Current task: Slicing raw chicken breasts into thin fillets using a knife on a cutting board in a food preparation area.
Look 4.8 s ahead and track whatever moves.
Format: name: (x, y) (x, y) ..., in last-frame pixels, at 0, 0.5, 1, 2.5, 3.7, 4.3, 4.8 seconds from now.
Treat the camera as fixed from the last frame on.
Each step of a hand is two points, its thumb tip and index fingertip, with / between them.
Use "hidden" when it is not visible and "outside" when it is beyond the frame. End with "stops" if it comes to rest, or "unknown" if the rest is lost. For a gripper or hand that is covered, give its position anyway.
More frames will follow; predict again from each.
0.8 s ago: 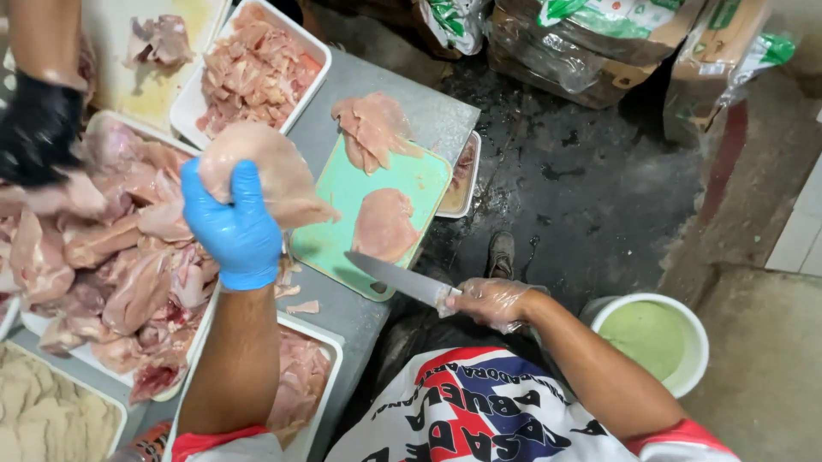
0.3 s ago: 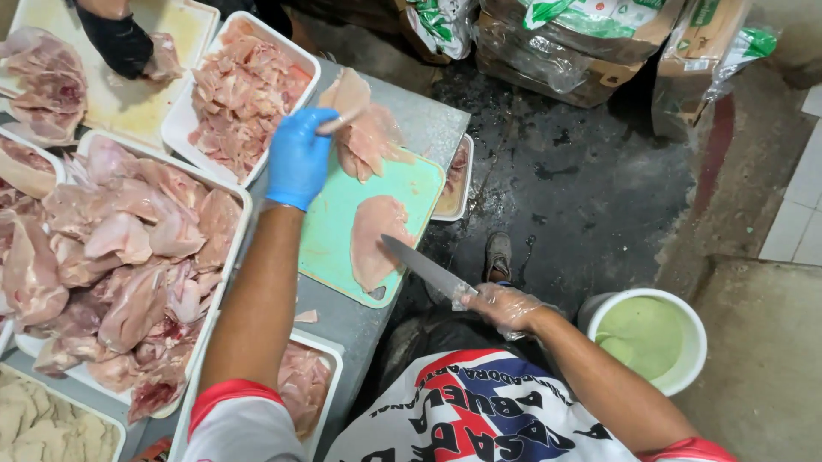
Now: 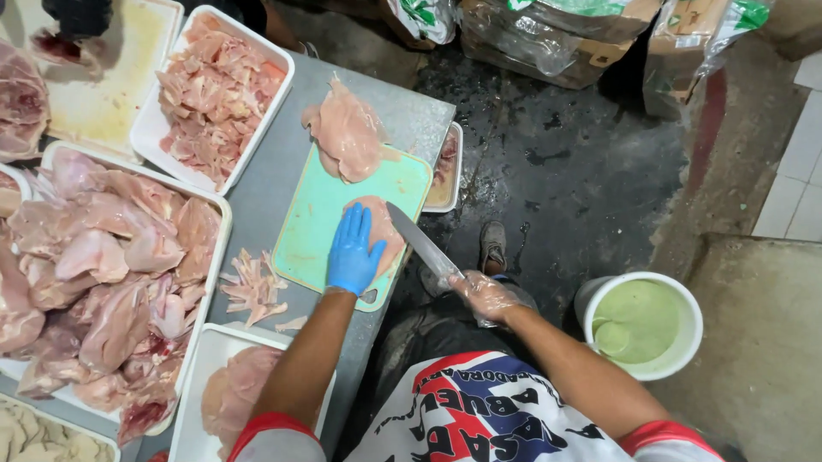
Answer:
large kitchen knife: (425, 246) (410, 226) (401, 228) (408, 252) (388, 275) (407, 321) (427, 288)
left hand: (381, 235)/(367, 209) (398, 246)/(379, 211) (393, 245)/(381, 212) (395, 242)/(382, 209) (397, 240)/(380, 206) (384, 234)/(370, 203) (302, 233)/(294, 225)
right hand: (449, 274)/(457, 279) (431, 249)/(434, 257) (416, 241)/(426, 253) (414, 262)/(435, 270) (387, 278)/(408, 286) (437, 330)/(456, 336) (455, 313)/(471, 319)

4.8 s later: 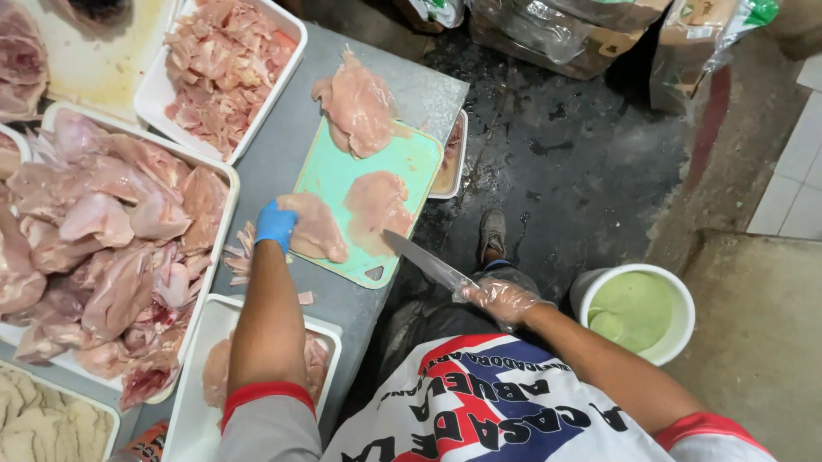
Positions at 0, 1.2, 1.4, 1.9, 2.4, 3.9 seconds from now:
large kitchen knife: (432, 264) (445, 213) (424, 210) (445, 227) (436, 215) (489, 43)
chicken breast piece: (378, 210) (391, 217) (391, 220) (394, 214) (332, 153) hidden
thin chicken slice: (312, 227) (246, 362) stops
stack of chicken fillets: (356, 112) (356, 112) (356, 112) (356, 112) (356, 112) (256, 271)
left hand: (304, 209)/(296, 201) (388, 191)/(382, 181) (386, 190)/(376, 189) (376, 191)/(370, 186) (331, 137)/(321, 139) (263, 265)/(221, 293)
right hand: (460, 289)/(475, 297) (465, 249)/(482, 257) (447, 239)/(467, 245) (469, 255)/(491, 257) (462, 246)/(486, 248) (562, 63)/(563, 50)

